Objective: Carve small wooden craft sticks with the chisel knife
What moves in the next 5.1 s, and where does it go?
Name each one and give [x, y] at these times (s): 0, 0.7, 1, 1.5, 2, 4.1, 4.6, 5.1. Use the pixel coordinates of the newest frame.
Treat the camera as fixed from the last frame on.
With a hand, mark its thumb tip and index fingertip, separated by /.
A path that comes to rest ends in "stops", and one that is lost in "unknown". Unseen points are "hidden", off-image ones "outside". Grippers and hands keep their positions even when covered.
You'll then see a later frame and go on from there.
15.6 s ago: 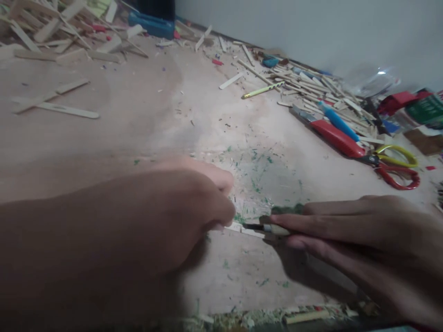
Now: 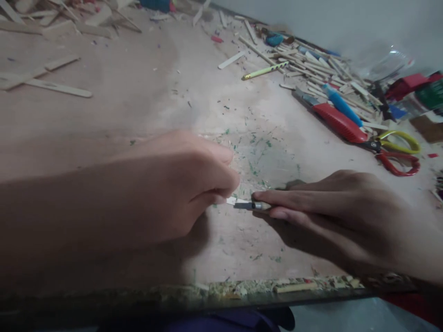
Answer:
wooden-handled chisel knife: [260, 206] [259, 201] [260, 201] [267, 199] [271, 191] hidden [259, 198] [259, 199]
flat wooden craft stick: [239, 203] [241, 203] [240, 202] [241, 203] [236, 187] [240, 203] stops
left hand: [207, 186]/[202, 213] [209, 185]/[196, 214] [208, 180]/[200, 212] [204, 182]/[194, 214] [214, 173]/[200, 205] [201, 183]/[200, 211] [205, 181]/[198, 211] [206, 181]/[198, 213]
right hand: [269, 211]/[243, 214] [268, 206]/[238, 201] [263, 203]/[241, 213] [273, 197]/[253, 213] [276, 190]/[249, 200] unknown

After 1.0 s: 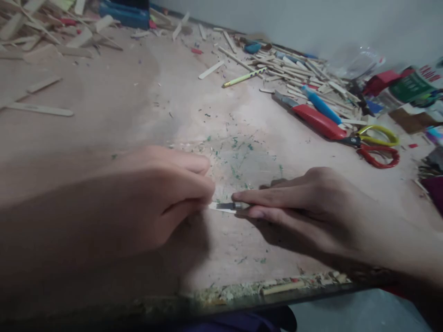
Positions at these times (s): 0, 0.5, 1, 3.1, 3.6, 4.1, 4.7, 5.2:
wooden-handled chisel knife: [242, 206] [249, 203] [254, 195] hidden [241, 203] stops
flat wooden craft stick: [223, 208] [224, 209] [219, 194] [224, 209] stops
right hand: [243, 208]/[226, 219] [254, 201]/[238, 217] [256, 194]/[234, 205] unknown

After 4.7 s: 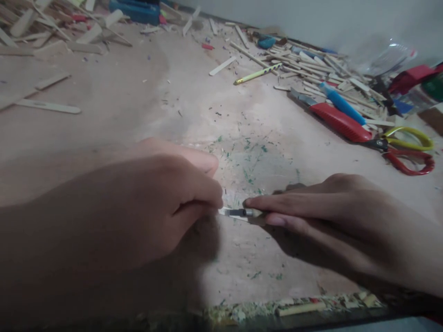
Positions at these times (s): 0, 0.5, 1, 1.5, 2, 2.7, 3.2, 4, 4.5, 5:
wooden-handled chisel knife: [254, 213] [256, 211] [254, 211] [261, 207] [263, 200] [254, 199] [270, 183] [270, 197] [265, 211] [263, 216]
flat wooden craft stick: [234, 216] [236, 217] [235, 216] [237, 215] [233, 202] [234, 205] [233, 195] [239, 205] [238, 218] [237, 219]
left hand: [200, 193]/[192, 228] [200, 195]/[190, 229] [200, 192]/[192, 229] [197, 201]/[183, 233] [205, 186]/[202, 214] [225, 208]/[218, 205] [205, 190]/[192, 222] [215, 194]/[207, 224] [200, 199]/[192, 232] [194, 204]/[191, 229]
right hand: [262, 218]/[239, 226] [257, 229]/[241, 227] [256, 227]/[261, 242] [268, 200]/[260, 232] [270, 197]/[248, 213] [254, 196]/[246, 228] [276, 176]/[256, 192] [276, 195]/[261, 217] [271, 211]/[255, 227] [277, 216]/[257, 229]

